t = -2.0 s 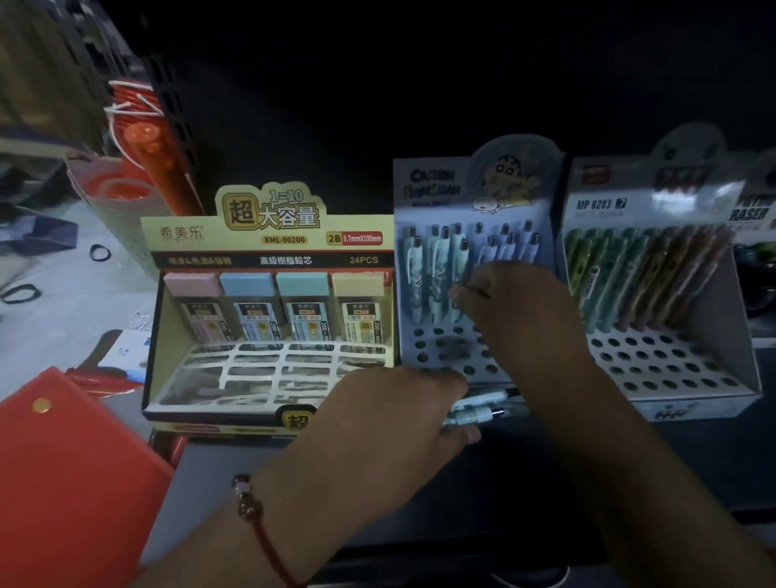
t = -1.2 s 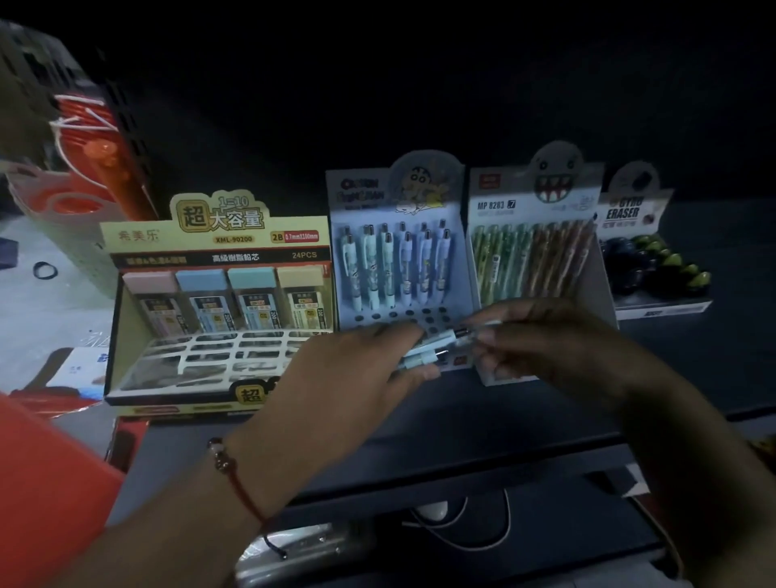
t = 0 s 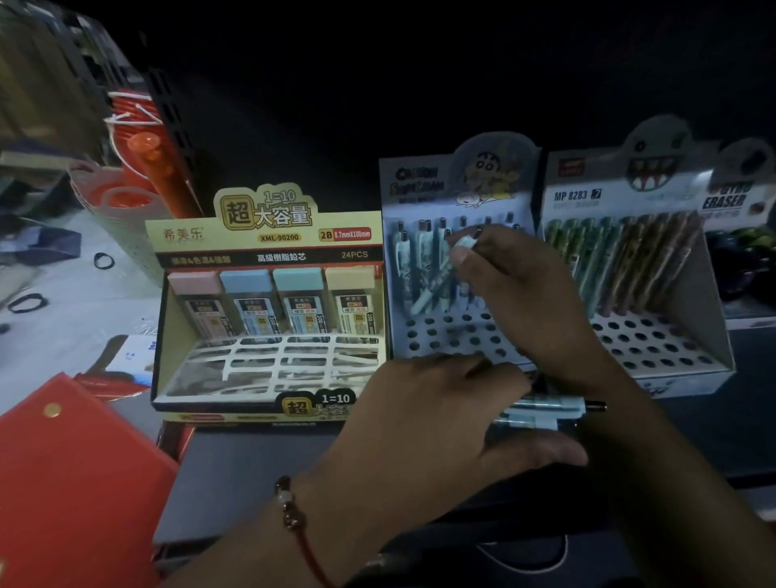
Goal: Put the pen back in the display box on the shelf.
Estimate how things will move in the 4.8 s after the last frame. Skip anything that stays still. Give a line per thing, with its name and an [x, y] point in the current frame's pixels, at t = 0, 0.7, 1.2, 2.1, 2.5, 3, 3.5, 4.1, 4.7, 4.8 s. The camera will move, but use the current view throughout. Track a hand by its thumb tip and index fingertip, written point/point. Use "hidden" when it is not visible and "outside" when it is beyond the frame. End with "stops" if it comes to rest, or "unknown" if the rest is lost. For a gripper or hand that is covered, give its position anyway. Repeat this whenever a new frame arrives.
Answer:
bunch of mint pens: [540, 411] [536, 401] [515, 365] [520, 389] [521, 364] [536, 378] [496, 383] [468, 374] hidden hidden
mint cartoon pen: [441, 274] [414, 271] [409, 279] stops
mint cartoon pen: hidden hidden hidden [552, 378] [637, 298] [574, 285] [472, 275] [428, 279] stops
left hand: [589, 443]/[520, 400] [585, 427]/[524, 392] [543, 381]/[504, 355] [563, 422]/[517, 367] [528, 373]/[523, 333] [532, 391]/[540, 348] [491, 382]/[511, 343] [467, 375]/[484, 344] [458, 356]/[461, 331] [461, 354]/[463, 327]
right hand: [457, 249]/[450, 264] [410, 273]/[421, 297] [444, 289]/[435, 282] [584, 378]/[576, 359] [716, 287]/[684, 302] [616, 255]/[599, 265] [487, 251]/[483, 268] [422, 268]/[429, 275] [465, 323]/[456, 339] [477, 354]/[466, 354]

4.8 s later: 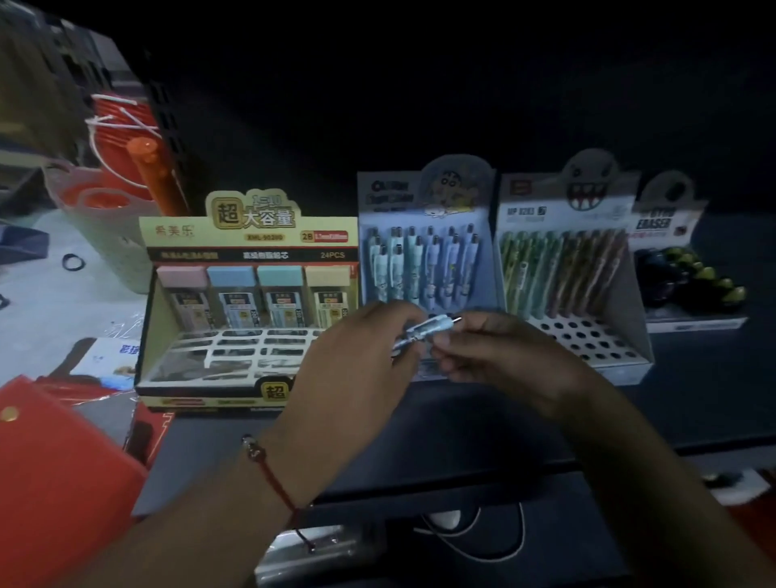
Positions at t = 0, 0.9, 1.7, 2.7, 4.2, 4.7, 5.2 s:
mint cartoon pen: [423, 330] [448, 276] [416, 280] hidden hidden hidden hidden
left hand: [424, 342]/[426, 319] [465, 417]/[452, 342] [464, 409]/[454, 345] unknown
right hand: [437, 341]/[429, 344] [457, 258]/[448, 264] [414, 265]/[419, 270] unknown

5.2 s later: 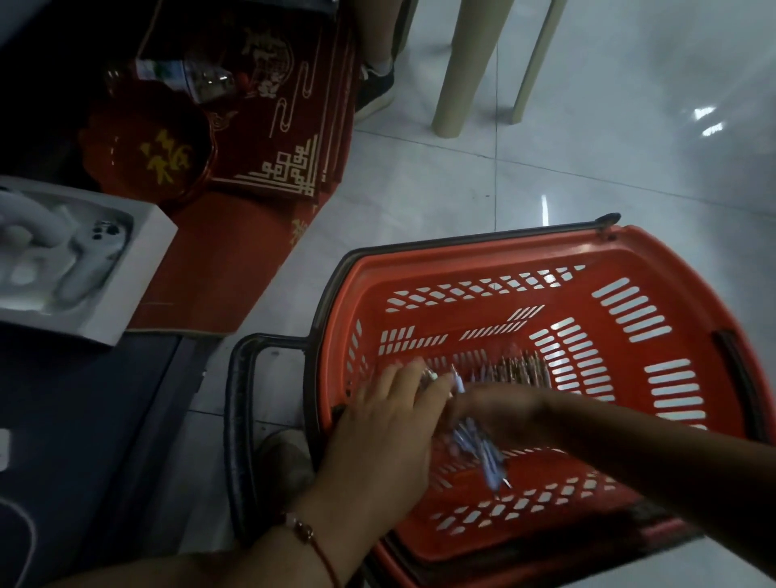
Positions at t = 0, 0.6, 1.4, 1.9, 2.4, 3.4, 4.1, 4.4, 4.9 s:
bunch of mint and lavender pens: [473, 436] outside hidden hidden hidden hidden hidden hidden hidden
left hand: [430, 415]/[458, 350] outside/[374, 569] unknown
right hand: [437, 435]/[430, 441] [503, 584]/outside unknown

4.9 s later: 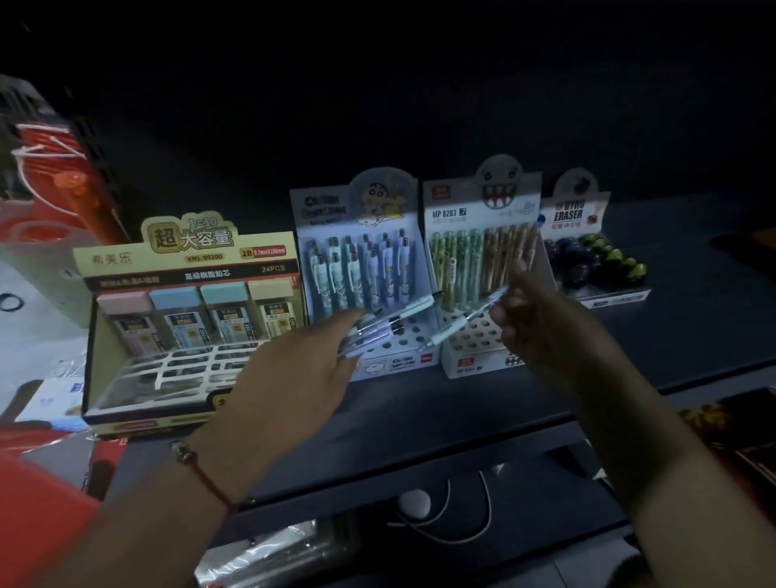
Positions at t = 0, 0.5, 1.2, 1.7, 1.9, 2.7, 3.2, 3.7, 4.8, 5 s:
bunch of mint and lavender pens: [373, 330] [364, 352] [331, 416] [323, 411] [323, 409] [394, 373] [464, 359] [460, 363] [401, 364] [383, 377]
mint cartoon pen: [467, 319] [467, 258] [335, 295] [323, 300] [324, 299] stops
mint cartoon pen: hidden hidden hidden hidden hidden [432, 354] [576, 292] [503, 303] [352, 286] [347, 291]
left hand: [363, 341]/[370, 296] [332, 376]/[361, 319] [275, 459]/[323, 369] [287, 411]/[328, 343] [286, 407]/[329, 340] [341, 409]/[374, 332] [412, 380]/[453, 317] [488, 370]/[460, 336] [408, 370]/[395, 363] [382, 386]/[377, 367]
right hand: [512, 262]/[501, 284] [521, 237]/[504, 243] [339, 272]/[340, 250] [317, 284]/[321, 273] [317, 284]/[322, 273] [450, 346]/[426, 347] [630, 240]/[577, 254] [497, 261]/[478, 264] [360, 263]/[360, 252] [349, 274]/[349, 275]

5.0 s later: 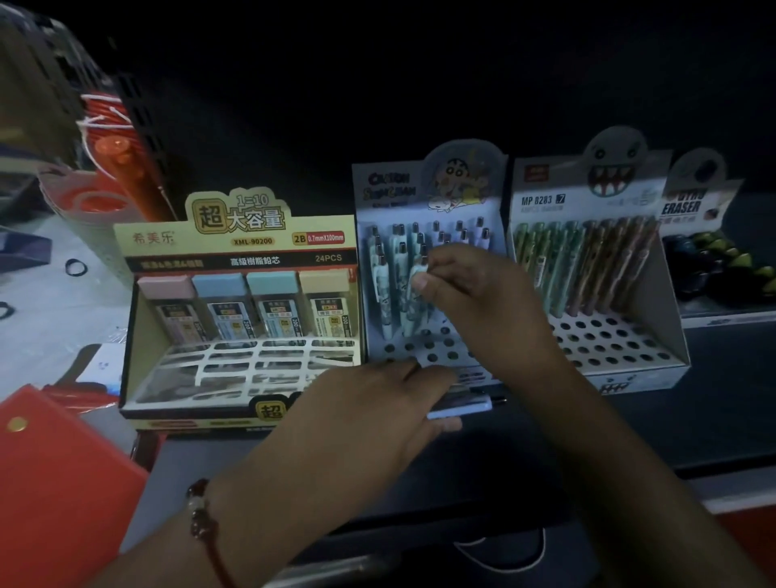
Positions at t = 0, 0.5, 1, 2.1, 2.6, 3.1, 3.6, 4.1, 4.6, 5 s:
bunch of mint and lavender pens: [458, 404] [446, 389] [444, 375] [462, 376] [463, 381] [453, 368] [448, 366] [438, 361] [449, 378] [456, 382]
lavender cartoon pen: hidden hidden [453, 380] [569, 316] [503, 291] [476, 277] [463, 275] stops
lavender cartoon pen: hidden hidden hidden hidden hidden hidden hidden hidden [459, 383] [519, 362]
left hand: [460, 419]/[448, 388] [447, 403]/[433, 384] [426, 401]/[432, 359] [474, 392]/[464, 353] [475, 396]/[471, 350] [458, 382]/[448, 353] [457, 376]/[446, 351] [450, 373]/[443, 347] [472, 397]/[463, 352] [489, 393]/[472, 350]
right hand: [419, 271]/[418, 272] [416, 292]/[412, 295] [472, 377]/[467, 366] [618, 291]/[609, 297] [530, 276]/[519, 261] [480, 259]/[488, 234] [469, 260]/[474, 239] [470, 286]/[463, 296] [472, 376]/[471, 356] [558, 340]/[555, 318]

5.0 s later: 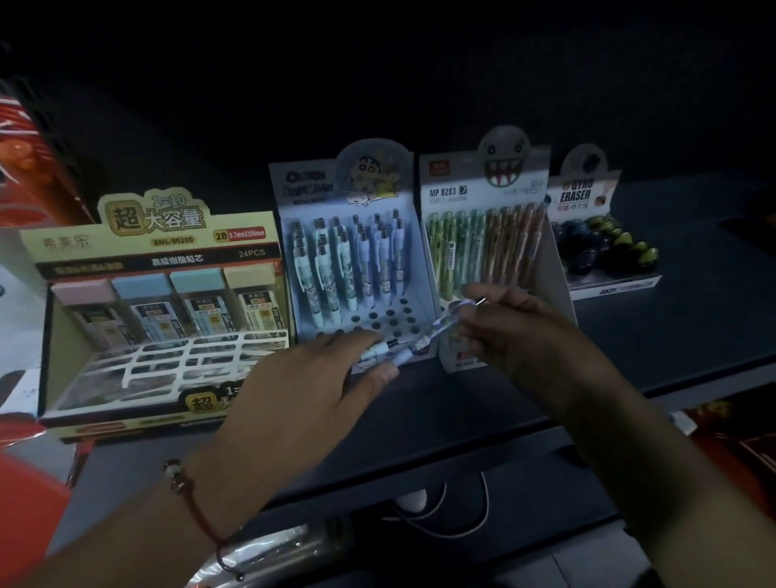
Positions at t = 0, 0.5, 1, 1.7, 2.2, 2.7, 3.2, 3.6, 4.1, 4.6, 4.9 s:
lavender cartoon pen: [430, 333] [461, 281] [426, 272] [402, 262] [400, 260] [400, 260] [400, 260] [400, 260] hidden hidden hidden
mint cartoon pen: hidden [376, 352] [385, 361] [377, 360] [370, 355] [372, 354] [419, 335] [432, 275] [359, 277] [346, 276] [346, 277]
left hand: [395, 359]/[388, 327] [385, 355]/[383, 333] [391, 369]/[391, 347] [385, 363]/[386, 344] [380, 360]/[383, 332] [387, 363]/[383, 337] [399, 365]/[394, 335] [415, 401]/[400, 353] [399, 420]/[383, 370] [402, 424]/[392, 365] [404, 426]/[396, 365]
right hand: [460, 311]/[458, 292] [502, 258]/[496, 242] [445, 256]/[446, 235] [402, 243]/[410, 227] [406, 259]/[412, 234] [403, 347]/[396, 364] [436, 312]/[432, 318] [479, 239]/[464, 246] [365, 255]/[365, 228] [345, 266]/[339, 269] [358, 276]/[365, 255]

